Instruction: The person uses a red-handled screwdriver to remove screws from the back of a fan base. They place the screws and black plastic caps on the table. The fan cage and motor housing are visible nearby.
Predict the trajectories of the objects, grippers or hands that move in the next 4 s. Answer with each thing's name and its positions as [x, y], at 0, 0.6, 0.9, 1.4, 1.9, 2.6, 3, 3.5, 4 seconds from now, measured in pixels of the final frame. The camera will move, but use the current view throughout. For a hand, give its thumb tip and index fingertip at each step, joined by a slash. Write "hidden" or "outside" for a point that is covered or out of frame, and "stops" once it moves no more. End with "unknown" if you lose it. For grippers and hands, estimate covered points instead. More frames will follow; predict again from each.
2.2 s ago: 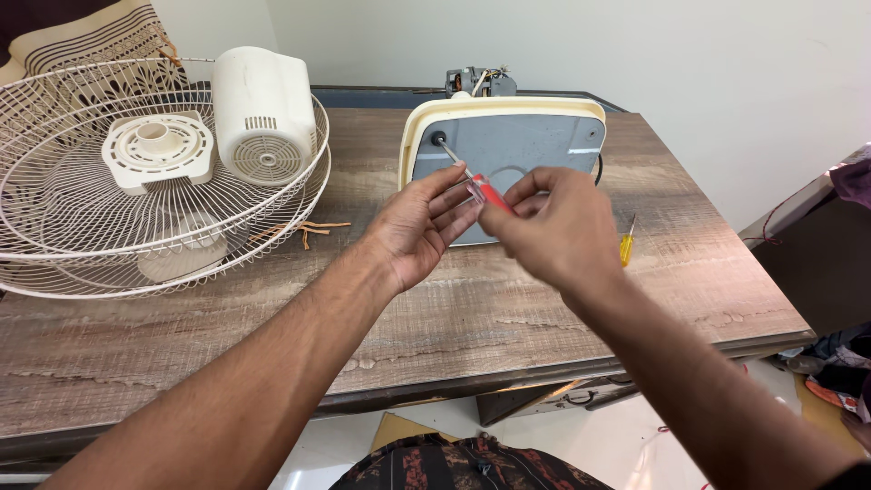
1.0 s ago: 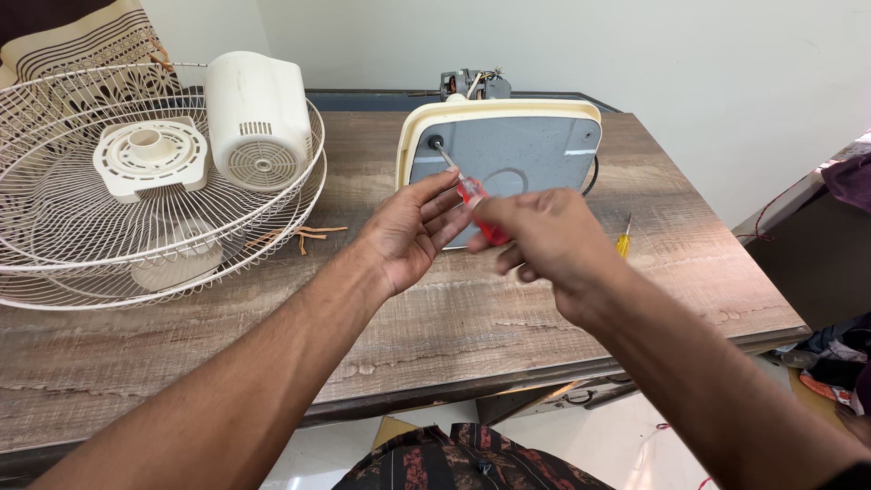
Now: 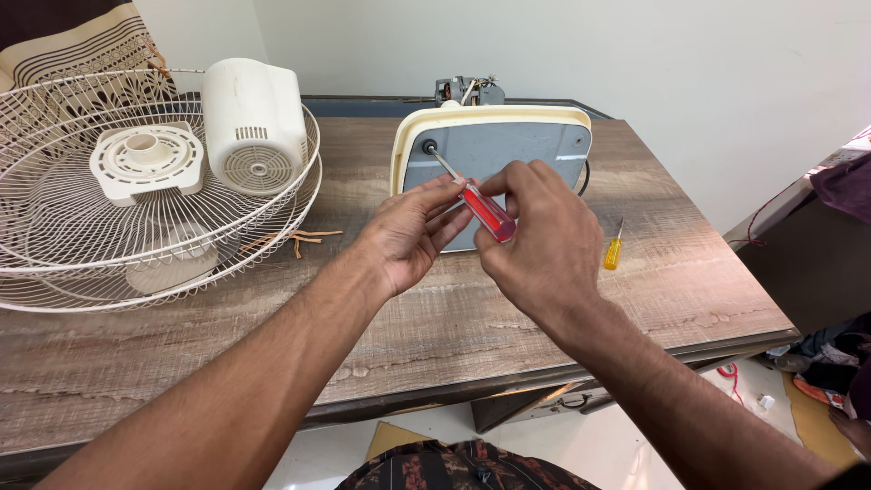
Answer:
red-handled screwdriver: [474, 196] [478, 192] [479, 193] [478, 196] [476, 208] [477, 209] [480, 211] [488, 236] [476, 272]
left hand: [461, 183]/[465, 181] [456, 172]/[462, 180] [461, 175]/[464, 179] [465, 185]/[467, 180] [466, 191]/[470, 181] [468, 195]/[467, 182] [464, 196]/[463, 180] [449, 226]/[455, 238] [441, 275]/[448, 285]
right hand: [492, 231]/[495, 203] [495, 226]/[507, 205] [495, 226]/[502, 196] [505, 190]/[480, 222] [485, 239]/[506, 217] [488, 235]/[506, 233] [494, 245]/[509, 241] [521, 256]/[528, 237] [507, 285]/[506, 266]

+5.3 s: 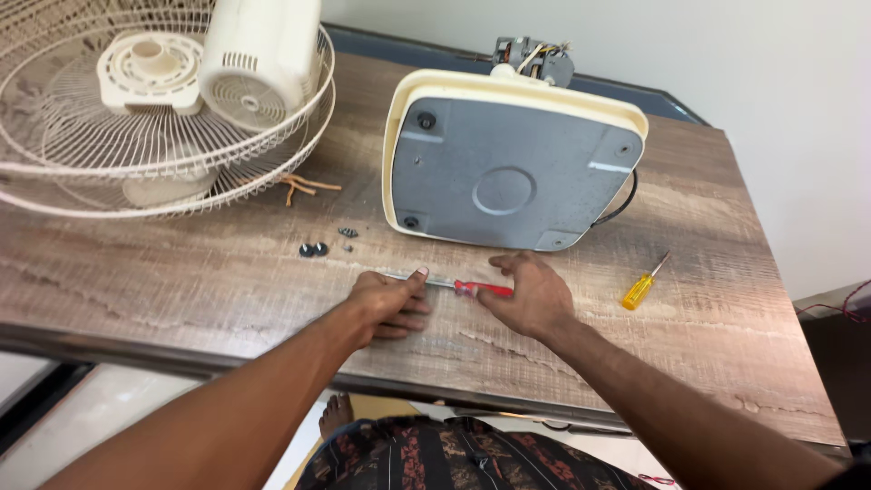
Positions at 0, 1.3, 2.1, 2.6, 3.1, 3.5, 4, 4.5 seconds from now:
red-handled screwdriver: [457, 286] [436, 291] stops
black plastic cap with screw: [426, 121] [430, 138] [428, 137] [421, 138] [417, 133] [421, 136] [406, 135] [397, 144]
cream fan base with grey bottom plate: [508, 169] [515, 185] [514, 182] [506, 184] [500, 180] [501, 182] [489, 165] [489, 165]
left hand: [426, 274]/[424, 299] [422, 136]/[412, 108] [416, 150]/[409, 110] [412, 150]/[405, 109] [409, 150]/[403, 110] [414, 152]/[410, 109] [395, 139]/[410, 137] [392, 157]/[401, 144]
right hand: [486, 297]/[496, 268] [440, 142]/[429, 166] [428, 151]/[444, 151] [427, 154]/[436, 144] [422, 153]/[427, 141] [428, 157]/[437, 144] [413, 150]/[430, 145] [408, 161]/[416, 153]

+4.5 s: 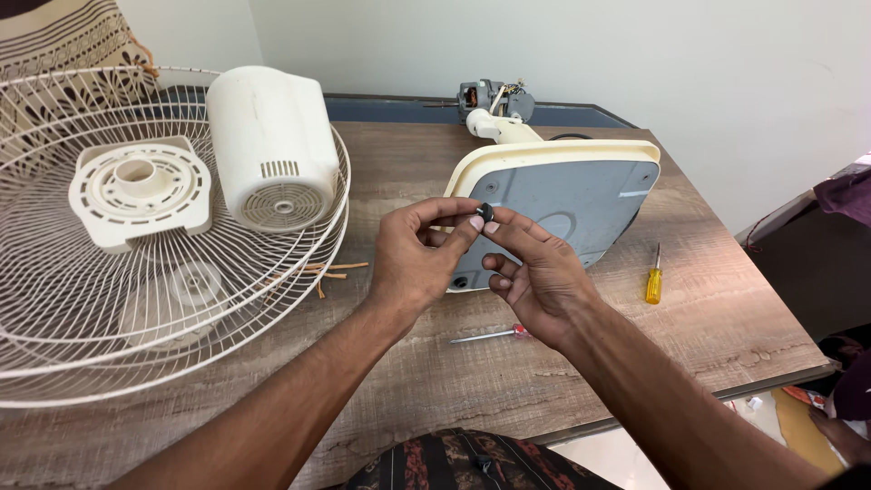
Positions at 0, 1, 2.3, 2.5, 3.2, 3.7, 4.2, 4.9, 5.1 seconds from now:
black plastic cap with screw: [485, 212] [471, 243] [435, 281] [427, 292] [386, 326] [378, 335] [373, 335] stops
left hand: [480, 225]/[478, 210] [464, 255]/[464, 246] [435, 297]/[430, 280] [427, 307]/[421, 293] [394, 338]/[382, 324] [378, 346]/[369, 333] [375, 347]/[366, 335] [374, 348]/[357, 325] [373, 347]/[359, 323]
right hand: [494, 226]/[486, 213] [484, 246]/[471, 253] [451, 293]/[446, 278] [442, 301]/[439, 292] [404, 323]/[398, 313] [399, 338]/[395, 312] [396, 343]/[393, 318] [405, 330]/[401, 310] [403, 337]/[397, 315]

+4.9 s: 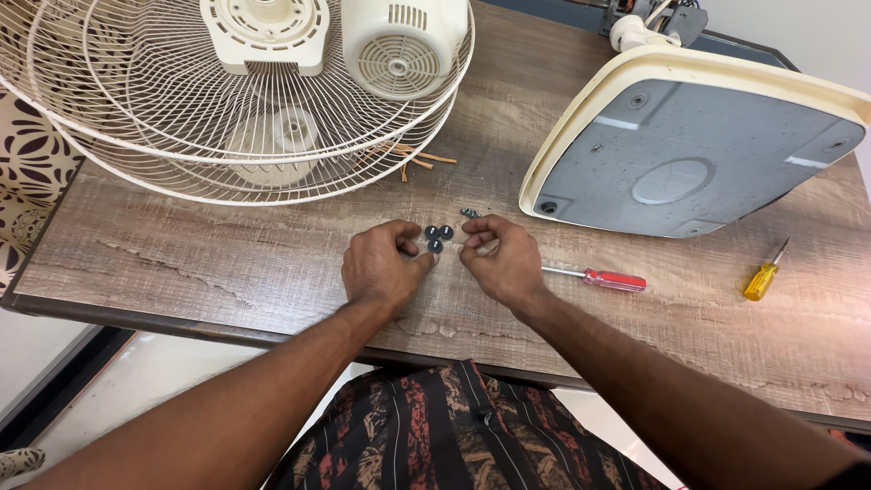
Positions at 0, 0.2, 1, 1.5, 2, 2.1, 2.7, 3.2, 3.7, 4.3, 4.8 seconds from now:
red-handled screwdriver: [584, 275] [584, 275] [584, 275] [584, 275] [627, 291] [631, 290] [673, 305] [650, 343] [588, 348] [578, 339] [578, 337]
left hand: [432, 261]/[419, 235] [431, 260]/[422, 234] [450, 240]/[432, 219] [547, 232]/[534, 216] [561, 261]/[562, 266] [560, 265]/[558, 269] [577, 268]/[574, 270] [584, 283]/[576, 279] [557, 295]/[541, 285] [557, 288]/[539, 278] [557, 286]/[542, 278]
right hand: [467, 253]/[467, 232] [463, 259]/[461, 237] [486, 247]/[487, 226] [564, 251]/[564, 232] [632, 296]/[625, 269] [633, 300]/[625, 273] [648, 313]/[636, 284] [580, 330]/[569, 334] [548, 332]/[539, 338] [551, 320]/[538, 337] [552, 317]/[535, 338]

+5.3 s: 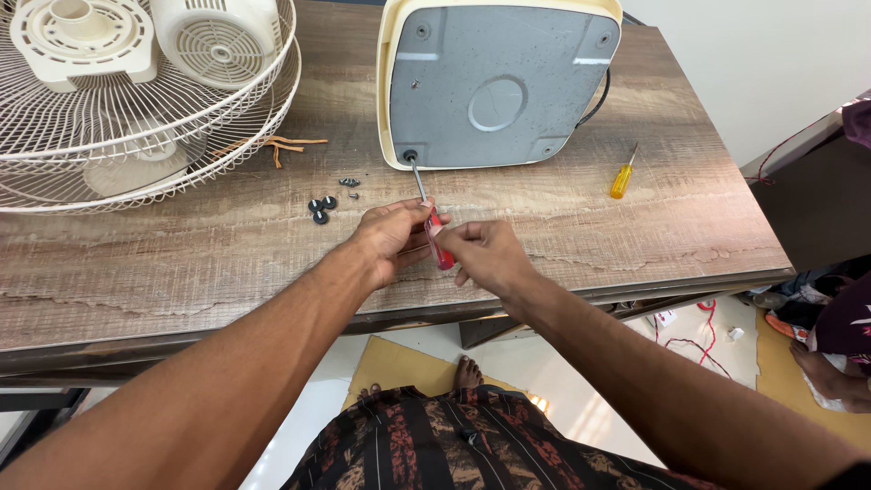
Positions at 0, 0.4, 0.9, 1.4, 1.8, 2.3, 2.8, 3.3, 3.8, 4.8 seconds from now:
red-handled screwdriver: [431, 220] [427, 222] [431, 220] [430, 221] [433, 220] [443, 209] [447, 209] [448, 205] [445, 208] [442, 215]
left hand: [429, 206]/[436, 208] [425, 208]/[434, 206] [431, 209]/[441, 212] [435, 209]/[428, 207] [425, 207]/[433, 204] [446, 206]/[442, 205] [442, 202]/[445, 207] [443, 191]/[451, 200] [448, 194]/[441, 204] [450, 203]/[439, 209]
right hand: [435, 237]/[439, 254] [435, 245]/[430, 260] [434, 258]/[458, 258] [445, 232]/[421, 260] [433, 240]/[438, 261] [447, 245]/[474, 226] [469, 218]/[451, 238] [465, 233]/[459, 199] [449, 240]/[462, 210] [443, 248]/[461, 226]

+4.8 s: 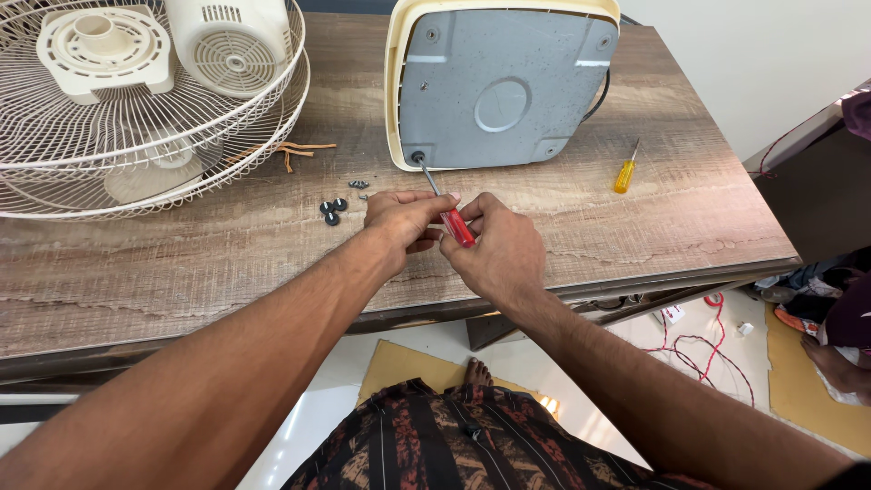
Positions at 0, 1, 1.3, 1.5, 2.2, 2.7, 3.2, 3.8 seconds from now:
right hand: [449, 245]/[466, 224] [462, 249]/[470, 216] [441, 243]/[474, 211] [480, 213]/[439, 249] [465, 237]/[458, 203] [471, 224]/[441, 245] [460, 261]/[474, 224] [483, 222]/[442, 252]

